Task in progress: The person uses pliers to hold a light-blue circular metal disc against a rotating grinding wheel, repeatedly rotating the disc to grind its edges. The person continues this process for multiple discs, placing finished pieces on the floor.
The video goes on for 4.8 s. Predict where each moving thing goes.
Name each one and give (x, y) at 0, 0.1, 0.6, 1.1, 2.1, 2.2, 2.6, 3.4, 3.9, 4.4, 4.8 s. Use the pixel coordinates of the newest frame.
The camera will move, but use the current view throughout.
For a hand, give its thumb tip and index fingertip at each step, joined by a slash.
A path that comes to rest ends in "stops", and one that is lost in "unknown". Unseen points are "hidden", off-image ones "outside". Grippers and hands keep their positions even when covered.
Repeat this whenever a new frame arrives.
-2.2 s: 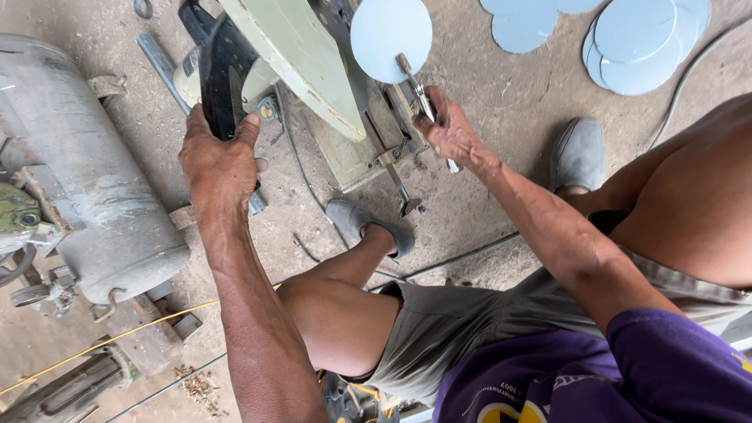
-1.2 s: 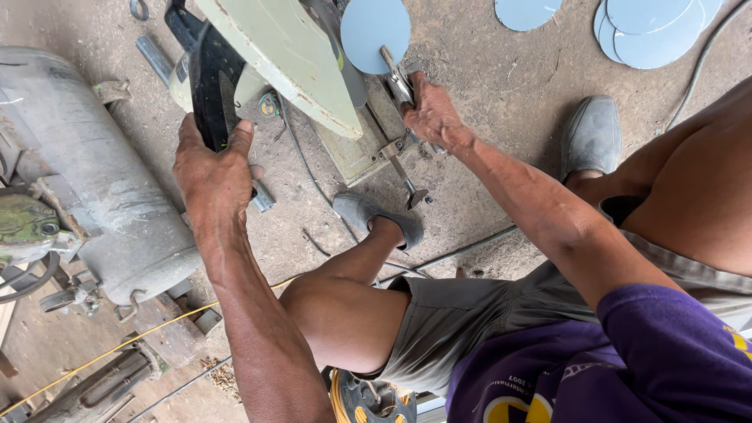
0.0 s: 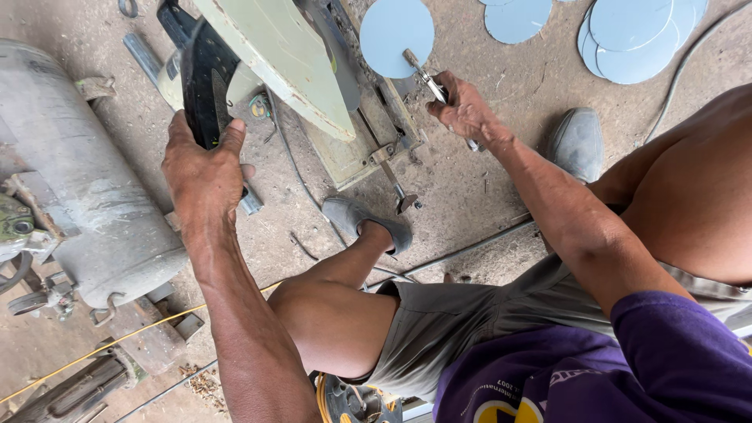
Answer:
light-blue metal disc: (396, 36) (391, 39) (360, 52) (392, 45) (380, 51) (371, 44) (394, 89) (395, 72) (369, 80) (362, 81) (390, 95)
metal locking pliers: (434, 89) (425, 89) (395, 101) (413, 99) (410, 109) (397, 102) (448, 107) (439, 96) (412, 127) (410, 128) (436, 108)
left hand: (240, 122)/(207, 110) (240, 123)/(210, 111) (241, 121)/(209, 111) (239, 121)/(215, 112) (212, 109)/(218, 117) (207, 105)/(225, 120) (221, 96)/(233, 109) (193, 85)/(215, 100) (176, 102)/(200, 120) (173, 98)/(203, 124) (176, 93)/(208, 117)
right hand: (426, 108)/(429, 91) (415, 103)/(421, 89) (416, 121)/(413, 86) (408, 113)/(408, 108) (412, 131)/(409, 101) (408, 122)/(404, 90) (473, 116)/(449, 80) (464, 106)/(455, 86) (404, 141)/(418, 116) (409, 147)/(410, 118) (452, 127)/(446, 101)

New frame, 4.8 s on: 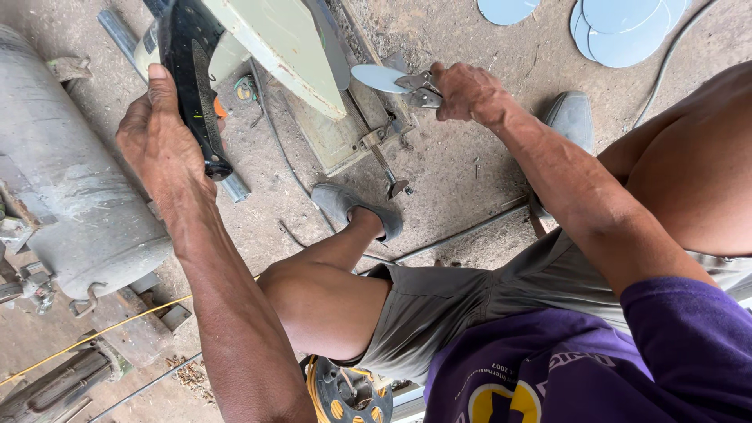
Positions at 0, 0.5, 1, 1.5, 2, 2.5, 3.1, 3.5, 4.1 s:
light-blue metal disc: (381, 79) (365, 46) (361, 79) (382, 42) (370, 28) (354, 26) (371, 58) (378, 32) (401, 16)
metal locking pliers: (428, 93) (400, 90) (414, 117) (417, 91) (405, 76) (394, 73) (414, 77) (412, 51) (475, 30)
left hand: (154, 67)/(190, 95) (143, 67)/(178, 93) (147, 67)/(181, 94) (156, 66)/(191, 94) (161, 66)/(194, 91) (159, 67)/(195, 91) (152, 56)/(188, 84) (155, 55)/(191, 85) (149, 37)/(164, 55)
right hand: (443, 112)/(437, 85) (425, 107)/(405, 98) (415, 142)/(412, 119) (415, 111)/(410, 86) (424, 92)/(402, 53) (421, 91)/(415, 50) (440, 77)/(426, 47) (434, 54)/(430, 28) (500, 54)/(482, 16)

